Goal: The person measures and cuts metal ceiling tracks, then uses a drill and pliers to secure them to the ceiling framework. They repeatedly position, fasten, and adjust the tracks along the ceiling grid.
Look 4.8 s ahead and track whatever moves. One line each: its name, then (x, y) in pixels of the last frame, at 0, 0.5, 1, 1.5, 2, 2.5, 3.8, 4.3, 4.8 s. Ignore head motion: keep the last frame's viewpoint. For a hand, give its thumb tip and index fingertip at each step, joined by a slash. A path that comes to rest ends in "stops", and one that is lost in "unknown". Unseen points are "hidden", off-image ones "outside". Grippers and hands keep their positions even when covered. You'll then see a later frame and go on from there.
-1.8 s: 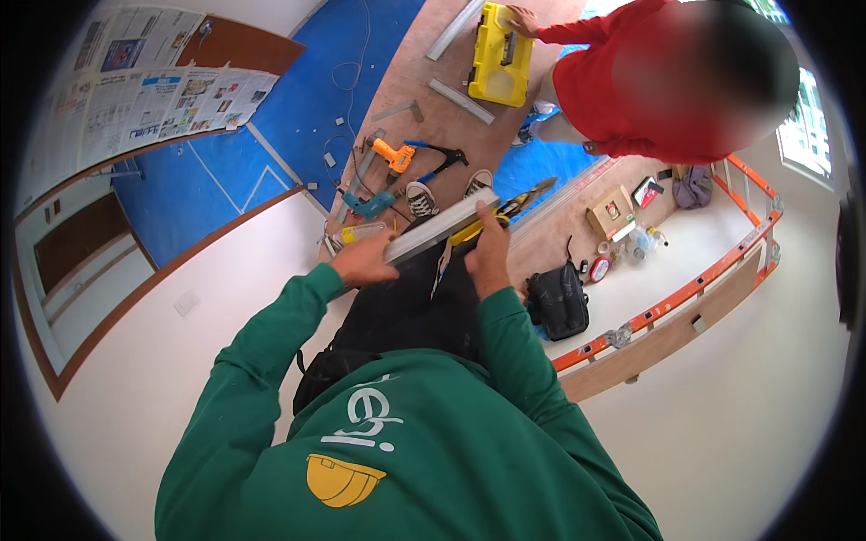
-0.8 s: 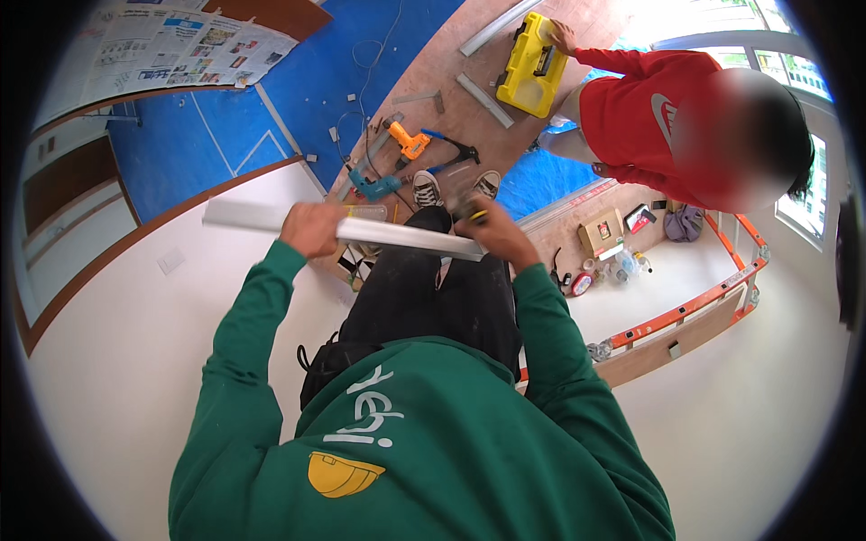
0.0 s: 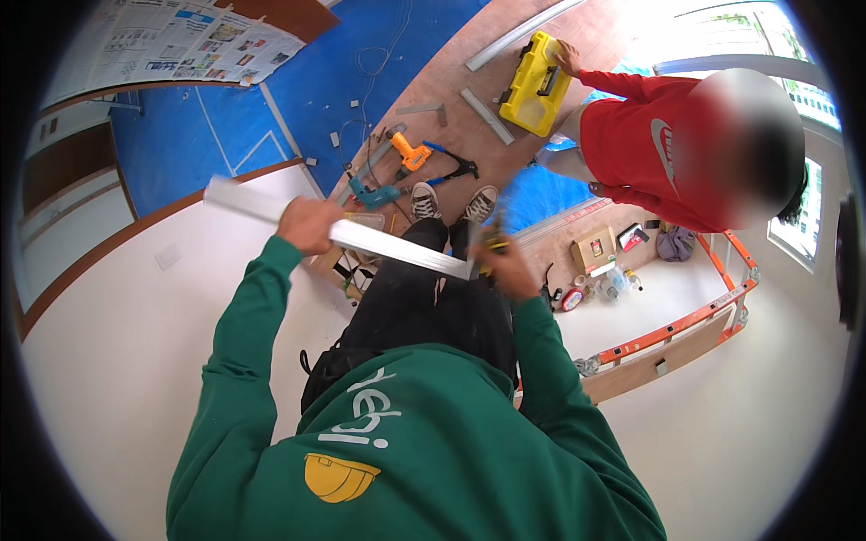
long silver metal track: (340, 231) (342, 228) (346, 219) (338, 207) (333, 185) (335, 206) (337, 247) (375, 228) (383, 237)
yellow-handled tin snips: (492, 237) (478, 243) (480, 246) (459, 241) (443, 232) (448, 231) (452, 170) (508, 162) (490, 244)
short silver metal track offcut: (475, 249) hidden hidden hidden hidden hidden hidden (492, 155) (487, 170)
left hand: (327, 235)/(336, 223) (333, 233)/(342, 218) (349, 228)/(364, 211) (364, 219)/(376, 208) (363, 208)/(386, 196) (371, 219)/(392, 204) (381, 263)/(366, 225) (374, 257)/(374, 213) (370, 263)/(391, 214)
right hand: (474, 246)/(474, 235) (465, 252)/(467, 237) (464, 253)/(468, 238) (458, 250)/(461, 234) (459, 249)/(460, 228) (449, 243)/(449, 220) (458, 187)/(463, 169) (490, 190)/(500, 170) (477, 275)/(487, 244)

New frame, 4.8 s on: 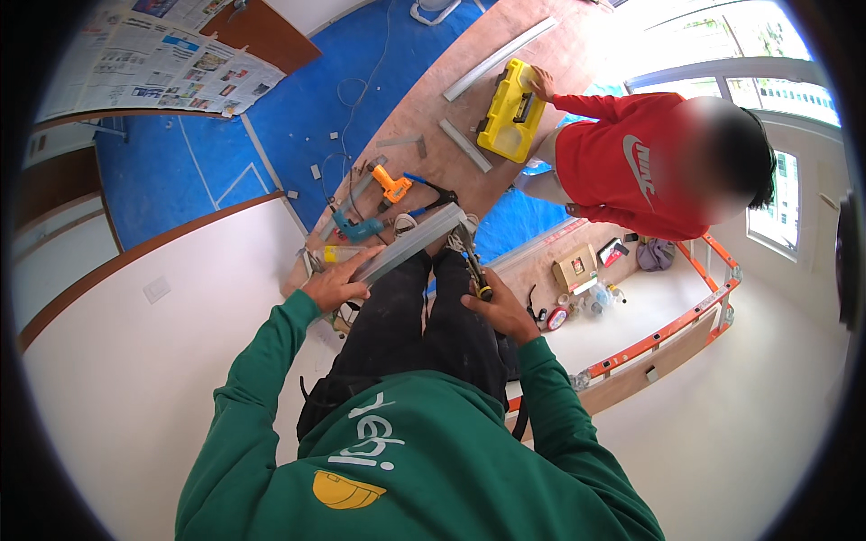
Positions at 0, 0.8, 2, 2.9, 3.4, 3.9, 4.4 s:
long silver metal track: (372, 269) (373, 278) (366, 274) (368, 210) (408, 163) (421, 165) (444, 168)
yellow-handled tin snips: (475, 270) (474, 288) (480, 297) (483, 319) (505, 315) (504, 321) (511, 320)
short silver metal track offcut: (469, 198) (462, 222) stops
left hand: (361, 295)/(379, 246) (447, 254)/(433, 240) (477, 268)/(434, 252) (419, 228)/(427, 216) (455, 231)/(460, 231) (459, 235)/(470, 237) (472, 233)/(483, 234)
right hand: (464, 301)/(472, 270) (461, 317)/(472, 295) (469, 320)/(480, 310) (473, 349)/(475, 331) (506, 354)/(506, 329) (506, 355)/(503, 332) (513, 344)/(516, 330)

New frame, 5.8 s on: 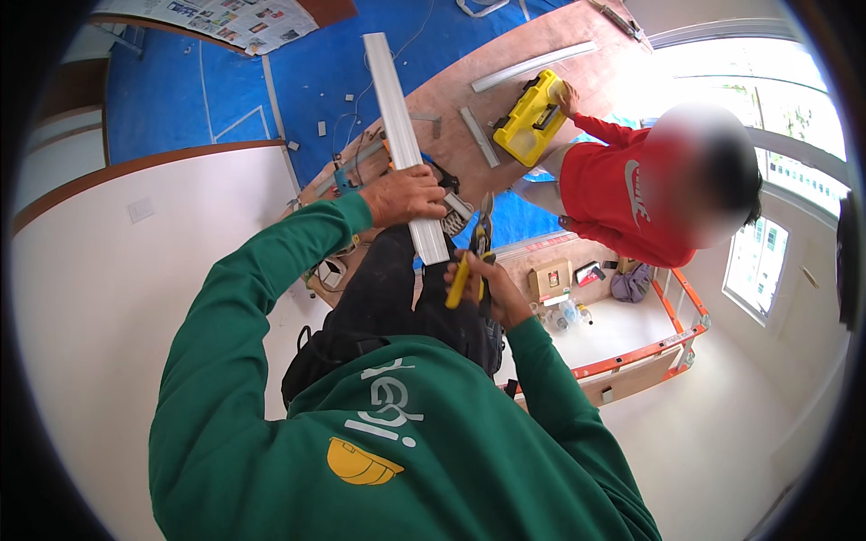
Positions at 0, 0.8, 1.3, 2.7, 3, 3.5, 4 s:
long silver metal track: (403, 146) (421, 151) (454, 165) (472, 155) (473, 157) (472, 180) (301, 124)
yellow-handled tin snips: (475, 257) (441, 266) (437, 285) (449, 271) (450, 273) (429, 298) (425, 260)
left hand: (424, 210)/(435, 212) (427, 158)/(426, 164) (462, 187)/(451, 162) (482, 172)/(468, 144) (481, 177)/(469, 142) (450, 221)/(448, 177) (337, 116)/(321, 126)
right hand: (469, 255)/(457, 254) (434, 298)/(437, 262) (443, 317)/(437, 274) (450, 302)/(449, 264) (451, 301)/(451, 269) (436, 324)/(439, 311) (421, 296)/(428, 260)

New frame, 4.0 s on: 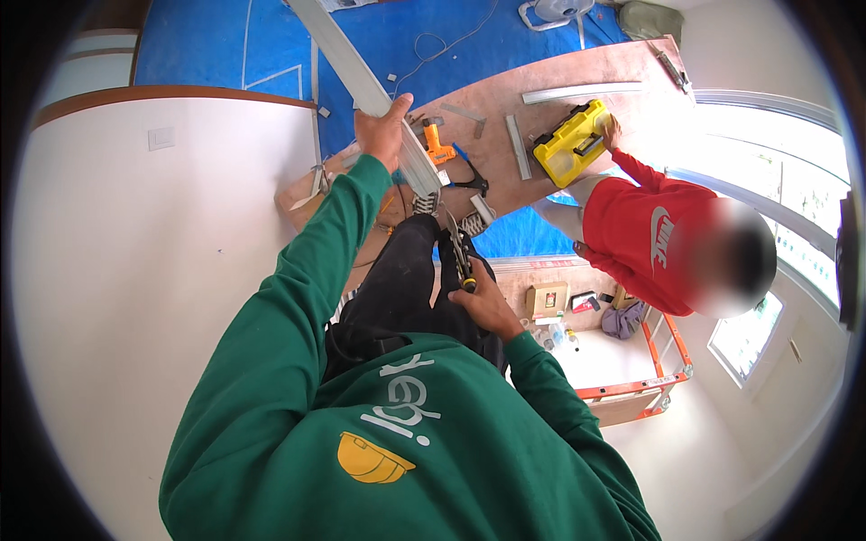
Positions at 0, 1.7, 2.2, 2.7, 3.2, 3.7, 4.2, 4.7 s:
long silver metal track: (368, 92) (386, 93) (396, 82) (472, 44) (436, 204) (435, 206) (441, 215) (435, 210)
yellow-handled tin snips: (461, 260) (462, 239) (476, 259) (524, 219) (512, 268) (502, 282) (495, 283) (494, 283)
left hand: (410, 94)/(386, 99) (431, 99)/(397, 106) (429, 101)/(403, 89) (489, 74)/(474, 35) (452, 233)/(447, 192) (509, 240)/(500, 215) (527, 251)/(491, 230) (524, 250)/(491, 229)
right hand: (452, 295)/(463, 261) (448, 266)/(461, 248) (453, 275)/(463, 268) (498, 234)/(506, 228) (492, 289)/(503, 275) (482, 299)/(494, 293) stops

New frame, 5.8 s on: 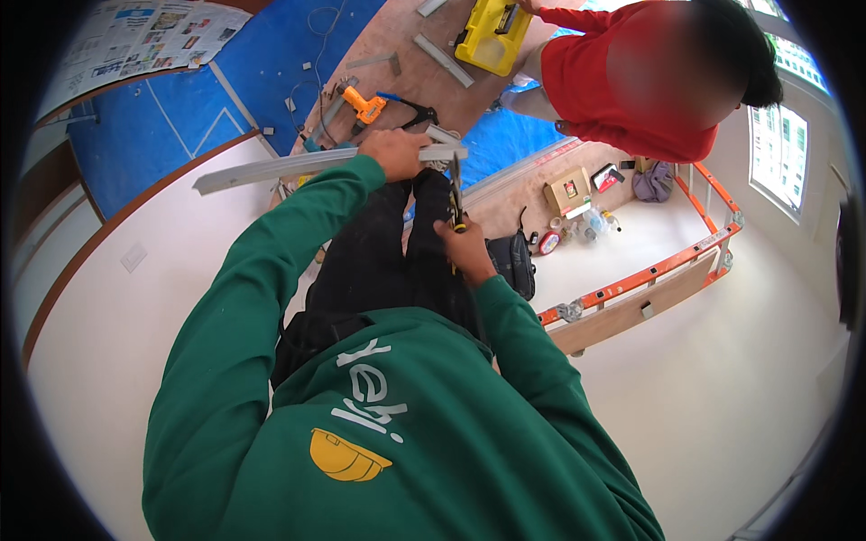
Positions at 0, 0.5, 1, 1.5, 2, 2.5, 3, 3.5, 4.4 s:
long silver metal track: (330, 161) (377, 116) (388, 94) (411, 89) (444, 86) (380, 126) (357, 105) (323, 147) (389, 103)
yellow-handled tin snips: (457, 206) (489, 256) (503, 251) (499, 247) (502, 255) (477, 270) (460, 265) (460, 255) (439, 165)
left hand: (426, 167)/(421, 150) (423, 171)/(444, 165) (430, 161)/(452, 161) (443, 157)/(462, 160) (468, 155)/(483, 161) (423, 179)/(434, 179) (408, 176)/(423, 173) (385, 191)/(391, 190) (378, 186)/(383, 191)
right hand: (436, 228)/(442, 233) (490, 290)/(497, 273) (505, 285)/(511, 264) (502, 283)/(504, 256) (501, 288)/(503, 281) (483, 301)/(484, 296) (473, 306)/(470, 296) (473, 299)/(477, 296) (414, 193)/(406, 180)

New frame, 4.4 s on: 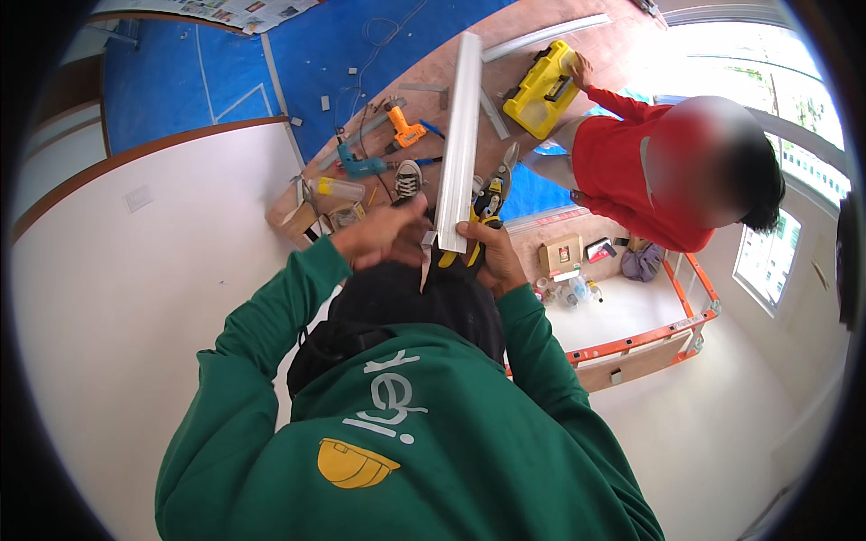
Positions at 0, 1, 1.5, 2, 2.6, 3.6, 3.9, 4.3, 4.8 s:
long silver metal track: (460, 142) (424, 132) (440, 130) (436, 131) (427, 125) (467, 168) (365, 109) (305, 108) (300, 109)
yellow-handled tin snips: (487, 210) (448, 202) (448, 268) (436, 264) (439, 258) (440, 292) (440, 254) (413, 237) (410, 224)
left hand: (430, 212)/(429, 218) (416, 151)/(421, 153) (446, 156)/(447, 144) (439, 164)/(442, 147) (433, 152)/(437, 136) (455, 206)/(452, 166) (389, 131)/(360, 116) (340, 110)/(311, 115) (333, 108)/(303, 115)
right hand: (461, 228)/(453, 213) (422, 223)/(420, 211) (455, 302)/(451, 257) (444, 295)/(436, 254) (443, 288)/(436, 246) (447, 318)/(445, 301) (443, 288)/(445, 260) (412, 275)/(414, 249) (403, 260)/(408, 234)

